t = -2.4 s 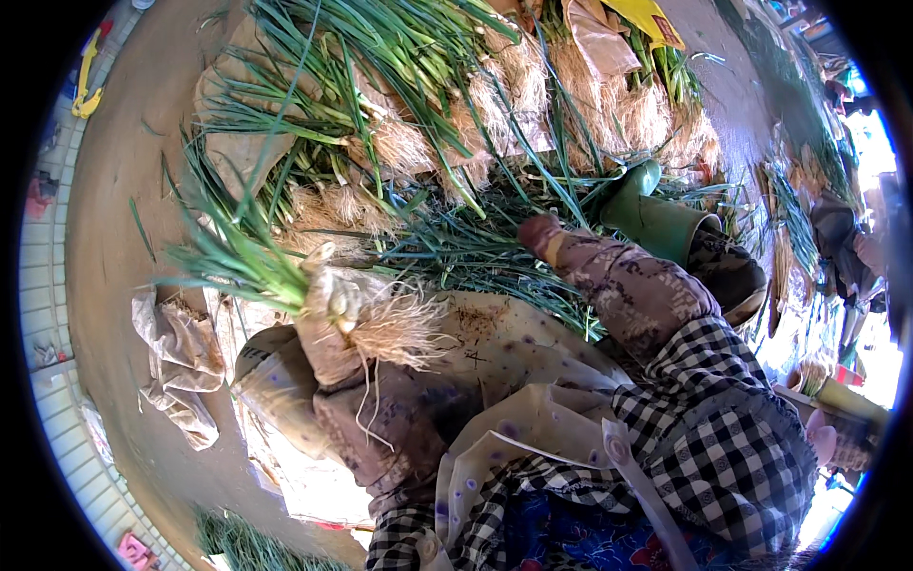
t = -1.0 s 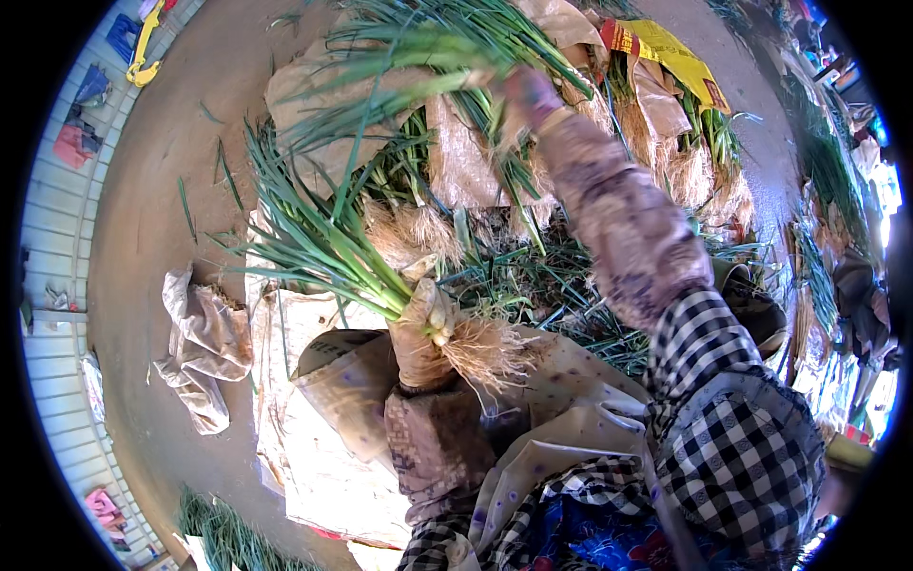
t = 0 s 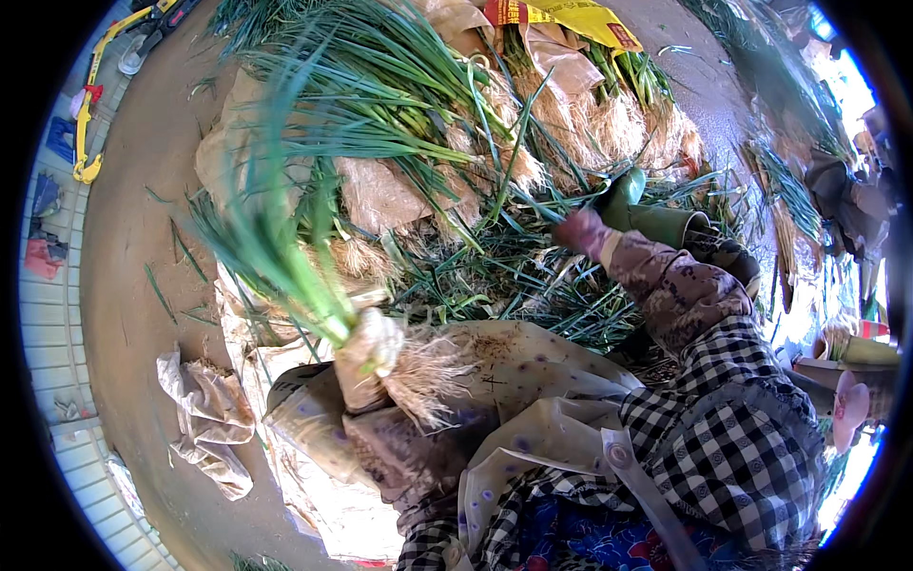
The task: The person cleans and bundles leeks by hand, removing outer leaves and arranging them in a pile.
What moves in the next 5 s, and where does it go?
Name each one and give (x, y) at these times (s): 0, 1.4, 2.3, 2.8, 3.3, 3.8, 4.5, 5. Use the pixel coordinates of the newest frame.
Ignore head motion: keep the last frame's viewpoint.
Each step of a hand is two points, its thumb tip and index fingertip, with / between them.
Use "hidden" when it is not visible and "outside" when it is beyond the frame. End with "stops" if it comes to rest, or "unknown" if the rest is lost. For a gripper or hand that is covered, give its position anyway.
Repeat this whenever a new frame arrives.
bunch of leeks: (317, 297) (379, 266) (425, 261) (418, 262) (411, 257) (402, 252) (401, 256) (393, 258)
left hand: (370, 323)/(377, 340) (430, 268)/(440, 255) (476, 278)/(482, 272) (466, 273)/(477, 263) (466, 271)/(472, 269) (458, 267)/(471, 257) (456, 273)/(453, 267) (440, 269)/(443, 268)
right hand: (577, 249)/(571, 243) (529, 258)/(519, 259) (475, 196)/(469, 203) (563, 303)/(566, 301) (482, 216)/(486, 208) (485, 169)/(490, 152) (466, 283)/(457, 276) (464, 195)/(468, 195)

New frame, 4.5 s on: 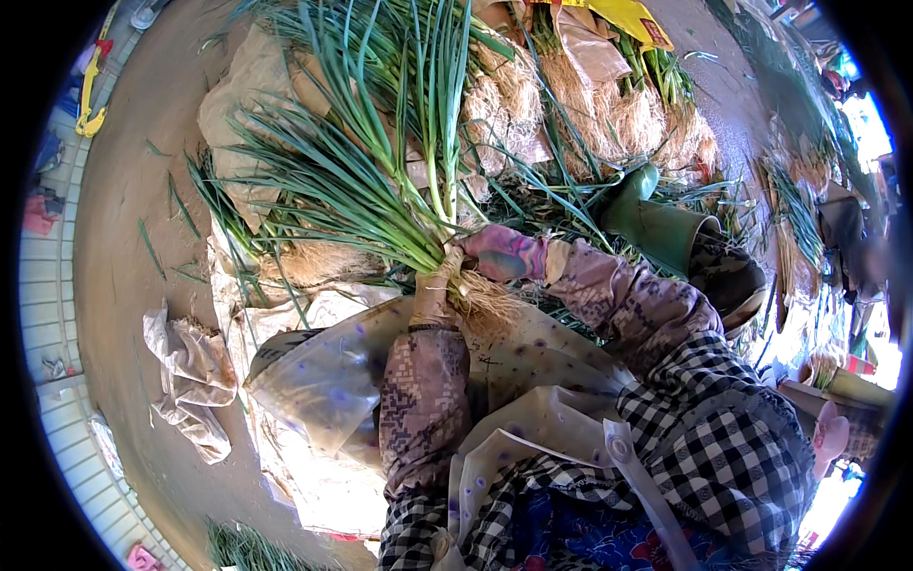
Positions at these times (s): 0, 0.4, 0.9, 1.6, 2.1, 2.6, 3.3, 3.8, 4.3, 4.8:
bunch of leeks: (399, 228) (391, 229) (390, 232) (392, 229) (386, 246) (399, 230) (391, 227) (403, 218) (399, 230) (399, 243)
left hand: (455, 250)/(452, 244) (439, 245)/(442, 244) (443, 252)/(447, 252) (453, 260)/(456, 259) (454, 261)/(452, 259) (451, 248)/(458, 245) (475, 259)/(464, 251) (474, 255)/(464, 246) (451, 251)/(459, 248) (452, 263)/(464, 253)
right hand: (465, 262)/(456, 253) (471, 171)/(475, 171) (477, 209)/(473, 212) (454, 165)/(460, 163) (491, 249)/(484, 245) (526, 198)/(516, 196) (442, 224)/(443, 178) (473, 193)/(475, 189) (545, 230)/(550, 214) (439, 218)/(434, 204)

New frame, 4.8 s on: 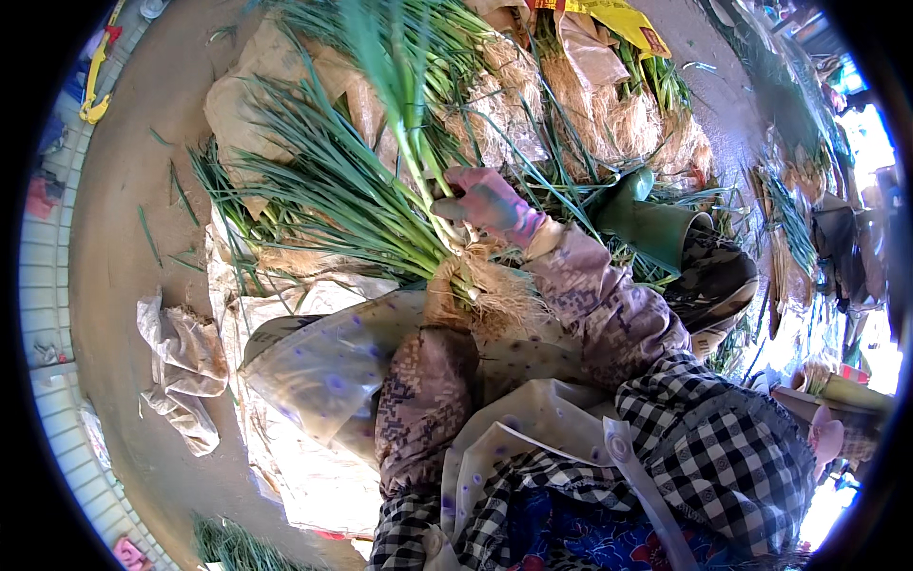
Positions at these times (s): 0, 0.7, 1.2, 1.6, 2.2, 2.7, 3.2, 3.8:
left hand: (449, 255)/(461, 245) (471, 253)/(474, 248) (486, 262)/(477, 256) (484, 260)/(473, 251) (483, 263)/(467, 241) (471, 259)/(471, 242) (477, 254)/(480, 249) (466, 255)/(463, 249)
right hand: (439, 208)/(434, 194) (442, 220)/(450, 194) (443, 177)/(438, 172) (495, 167)/(488, 148) (463, 156)/(480, 158) (591, 164)/(592, 161) (468, 214)/(461, 213) (463, 224)/(458, 212)

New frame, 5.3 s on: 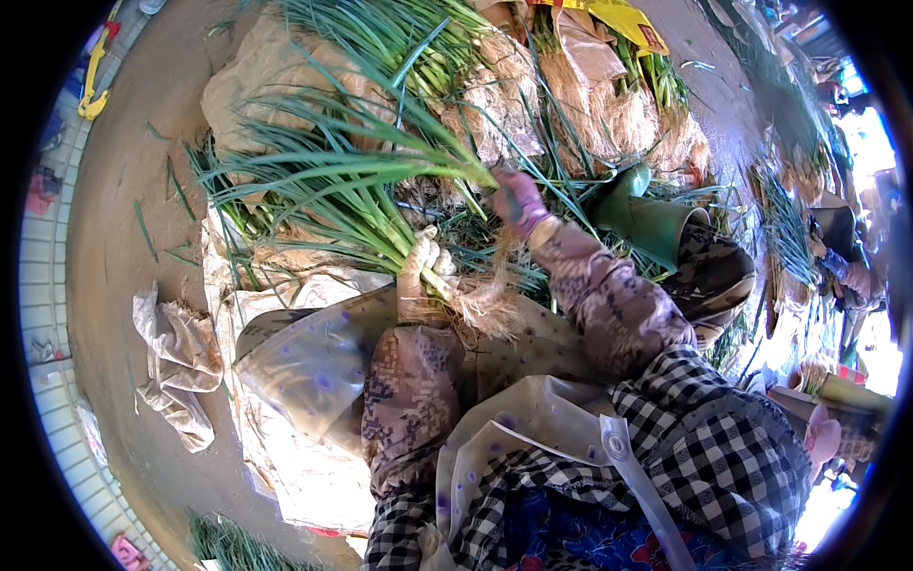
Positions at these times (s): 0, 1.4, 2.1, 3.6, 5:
bunch of leeks: (374, 228) (332, 232) (340, 241) (361, 251) (349, 235)
left hand: (426, 238)/(440, 233) (387, 243)/(394, 237) (404, 239)/(410, 225) (435, 258)/(447, 255) (406, 241)/(410, 241)
right hand: (496, 172)/(484, 171) (519, 276)/(518, 270) (448, 141)/(447, 137) (431, 157)/(435, 165) (562, 267)/(563, 265)

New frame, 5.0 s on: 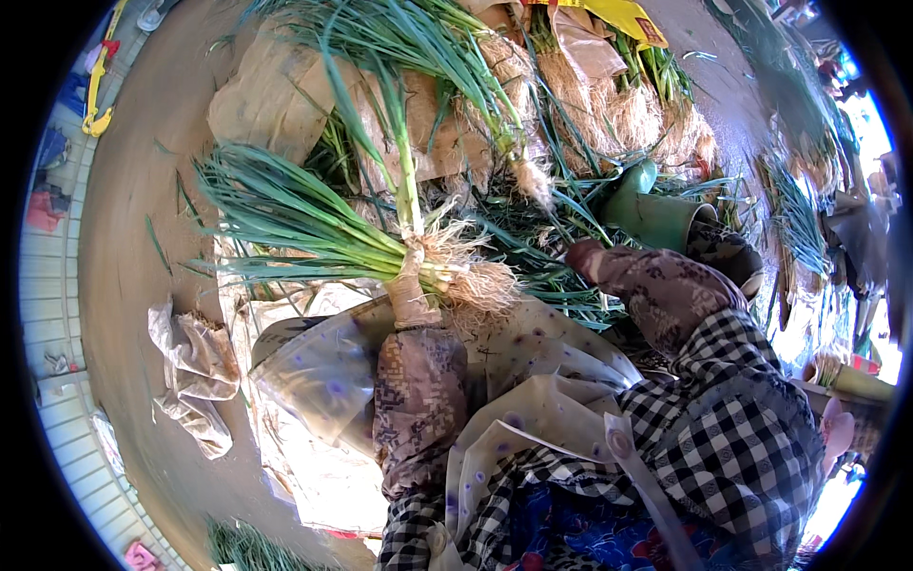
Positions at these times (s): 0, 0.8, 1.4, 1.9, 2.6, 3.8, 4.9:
bunch of leeks: (357, 246) (362, 252) (368, 251) (387, 245) (386, 241) (389, 241) (385, 227)
left hand: (413, 249)/(417, 248) (420, 258)/(432, 257) (443, 262)/(440, 259) (465, 258)/(457, 255) (457, 257)/(466, 259) (467, 259)/(466, 255) (452, 241)/(452, 241)
right hand: (571, 268)/(572, 266) (467, 313)/(459, 311) (439, 199)/(429, 192) (481, 261)/(484, 254) (502, 242)/(495, 231) (491, 200)/(484, 202) (484, 263)/(486, 240)

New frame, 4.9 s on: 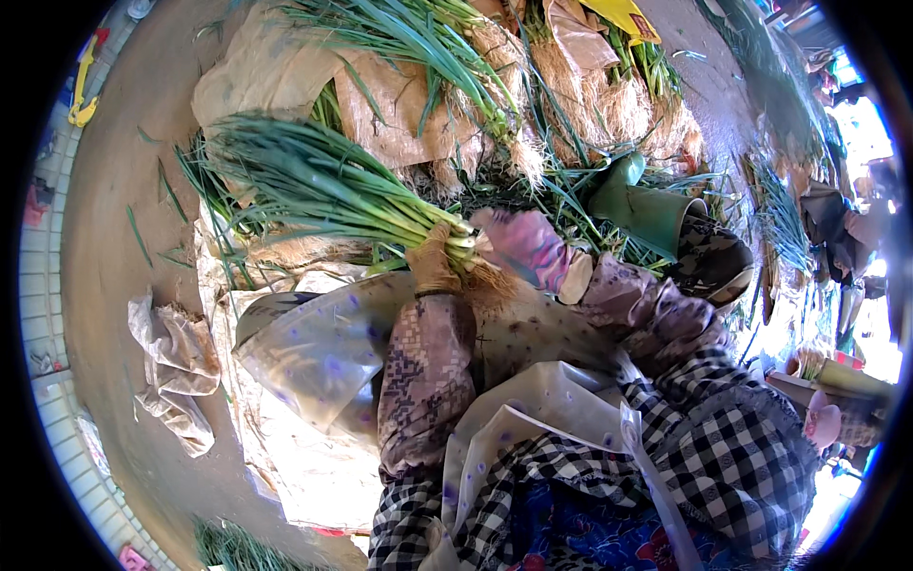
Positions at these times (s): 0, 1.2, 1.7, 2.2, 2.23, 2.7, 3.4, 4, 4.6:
bunch of leeks: (378, 207) (388, 198) (382, 189) (389, 196) (391, 194) (381, 193) (390, 197) (394, 197) (400, 187)
left hand: (446, 222)/(445, 223) (454, 215)/(452, 215) (441, 226)/(434, 224) (450, 216)/(448, 215) (451, 216)/(449, 215) (434, 206)/(440, 198) (451, 218)/(454, 206) (445, 211)/(454, 200) (454, 207)/(461, 190)
right hand: (480, 244)/(482, 220) (500, 272)/(492, 237) (502, 331)/(490, 316) (498, 202)/(471, 188) (478, 207)/(459, 191) (579, 266)/(579, 262) (505, 233)/(508, 229) (496, 243)/(483, 231) (509, 230)/(500, 214)

